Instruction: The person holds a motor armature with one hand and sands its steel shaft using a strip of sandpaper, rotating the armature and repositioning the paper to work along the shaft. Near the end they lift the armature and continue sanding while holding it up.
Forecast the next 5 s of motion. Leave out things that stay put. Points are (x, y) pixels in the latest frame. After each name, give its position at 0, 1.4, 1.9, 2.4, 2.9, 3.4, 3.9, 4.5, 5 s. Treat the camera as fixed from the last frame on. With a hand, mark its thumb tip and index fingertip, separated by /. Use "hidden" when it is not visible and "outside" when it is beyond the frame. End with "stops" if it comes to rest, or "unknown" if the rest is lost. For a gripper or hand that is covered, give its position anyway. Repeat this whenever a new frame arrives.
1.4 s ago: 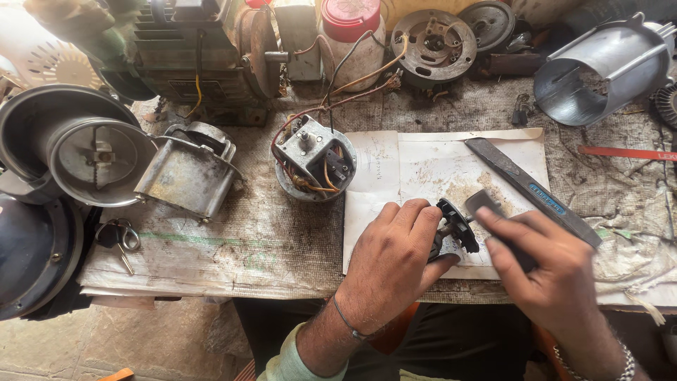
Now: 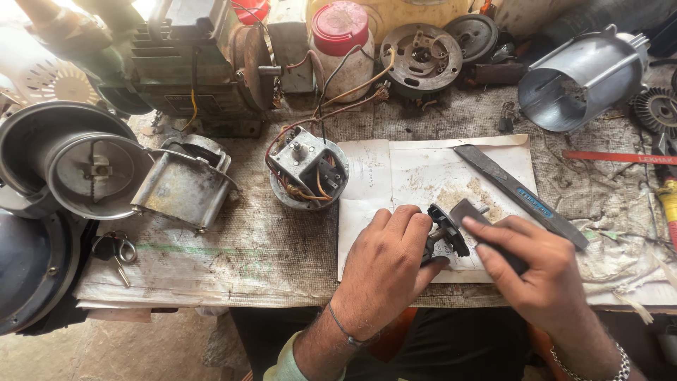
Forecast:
dark folded sandpaper strip: (486, 234) (483, 232) (484, 231) (487, 229) (492, 229) (500, 224) (503, 225) (491, 229) (509, 221)
left hand: (440, 268)/(424, 233) (439, 268)/(422, 227) (440, 269)/(425, 226) (441, 266)/(424, 235) (442, 268)/(422, 239) (440, 269)/(422, 241) (440, 270)/(422, 243) (439, 254)/(421, 243) (446, 267)/(422, 245)
right hand: (477, 251)/(467, 222) (478, 249)/(468, 220) (479, 249)/(469, 222) (482, 243)/(471, 216) (486, 241)/(476, 215) (496, 231)/(485, 206) (498, 230)/(490, 204) (488, 244)/(476, 215) (504, 230)/(498, 204)

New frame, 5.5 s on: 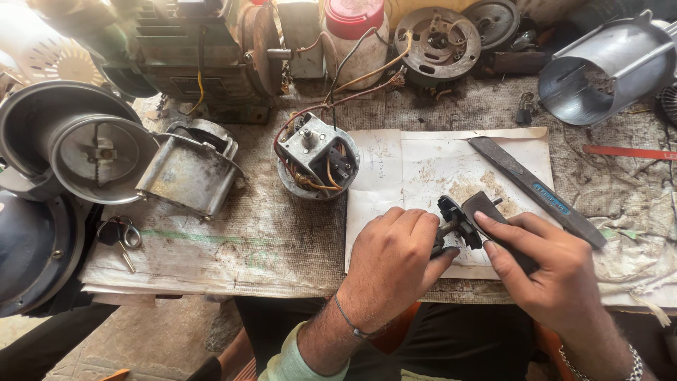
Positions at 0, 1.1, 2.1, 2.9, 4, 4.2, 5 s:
dark folded sandpaper strip: (497, 229) (499, 229) (501, 228) (510, 221) (493, 232) (490, 235) (506, 220)
left hand: (453, 259)/(429, 239) (453, 259)/(430, 237) (452, 259)/(431, 237) (452, 259)/(429, 237) (447, 262)/(424, 241) (446, 262)/(425, 240) (439, 259)/(419, 235)
right hand: (491, 248)/(483, 217) (491, 245)/(484, 215) (493, 245)/(485, 214) (502, 232)/(500, 202) (486, 250)/(478, 218) (481, 256)/(472, 224) (501, 231)/(498, 202)

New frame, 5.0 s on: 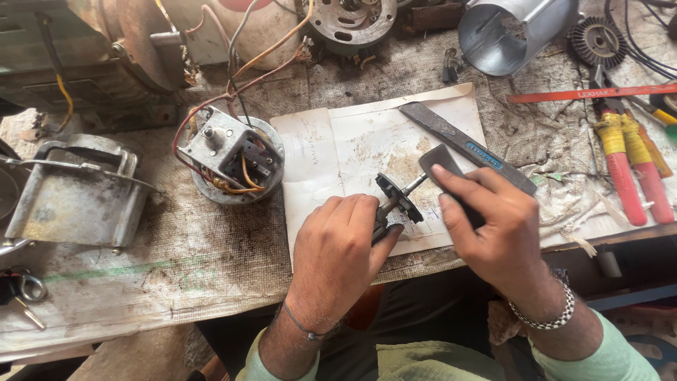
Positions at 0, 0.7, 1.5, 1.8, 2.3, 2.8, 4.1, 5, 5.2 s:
dark folded sandpaper strip: (452, 182) (444, 188) (462, 173) (452, 176) (446, 170) (442, 173) (503, 175) (443, 183) (447, 188)
left hand: (396, 234)/(372, 214) (395, 229)/(374, 215) (388, 223)/(375, 199) (388, 227)/(379, 205) (381, 222)/(379, 204) (390, 225)/(385, 217) (384, 230)/(377, 222) (396, 232)/(368, 216) (389, 229)/(369, 216)
right hand: (450, 194)/(442, 166) (442, 203)/(431, 174) (461, 186)/(451, 164) (448, 191)/(438, 164) (445, 187)/(434, 159) (444, 185)/(431, 163) (506, 192)/(490, 164) (441, 203)/(432, 174) (441, 207)/(432, 177)

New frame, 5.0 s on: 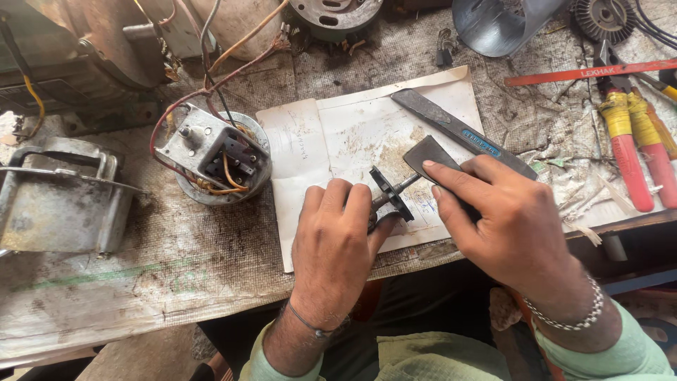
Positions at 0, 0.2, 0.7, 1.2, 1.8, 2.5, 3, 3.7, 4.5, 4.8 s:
motor armature with black fan and steel shaft: (384, 199) (386, 200) (388, 199) (391, 198) (391, 197) (391, 196) (395, 196) stops
dark folded sandpaper strip: (440, 173) (444, 178) (448, 182) (452, 184) (446, 177) (451, 180) (454, 182) (456, 183) (453, 176) (449, 170)
right hand: (439, 193)/(429, 163) (439, 198)/(428, 167) (440, 200)/(430, 171) (445, 199)/(436, 168) (445, 198)/(435, 170) (444, 197)/(438, 173) (444, 197)/(435, 174) (446, 199)/(438, 174) (446, 196)/(439, 167) (447, 192)/(441, 166)

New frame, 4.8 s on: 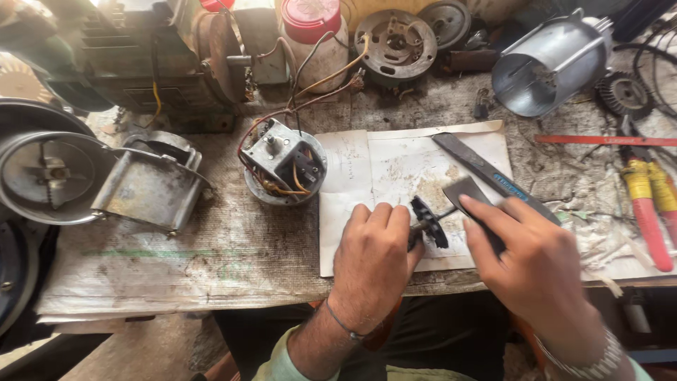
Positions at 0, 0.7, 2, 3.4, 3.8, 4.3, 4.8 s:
dark folded sandpaper strip: (475, 210) (476, 211) (473, 206) (521, 195) (527, 201) (500, 195) (502, 194)
right hand: (472, 230)/(468, 205) (469, 229)/(465, 204) (465, 223)/(463, 197) (515, 208)/(513, 185) (565, 194)/(511, 176) (506, 210)/(493, 177) (495, 205)/(494, 185)

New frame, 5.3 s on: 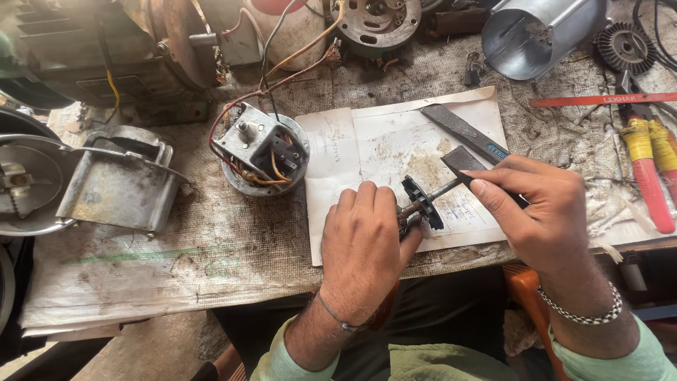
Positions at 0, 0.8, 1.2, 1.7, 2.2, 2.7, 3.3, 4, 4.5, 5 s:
dark folded sandpaper strip: (478, 174) (484, 174) (474, 178) (480, 173) (478, 175) (475, 179) (479, 176) (472, 180) (491, 168) (478, 176)
left hand: (418, 236)/(388, 214) (412, 237)/(400, 212) (413, 235)/(403, 214) (414, 235)/(403, 205) (416, 236)/(402, 207) stops

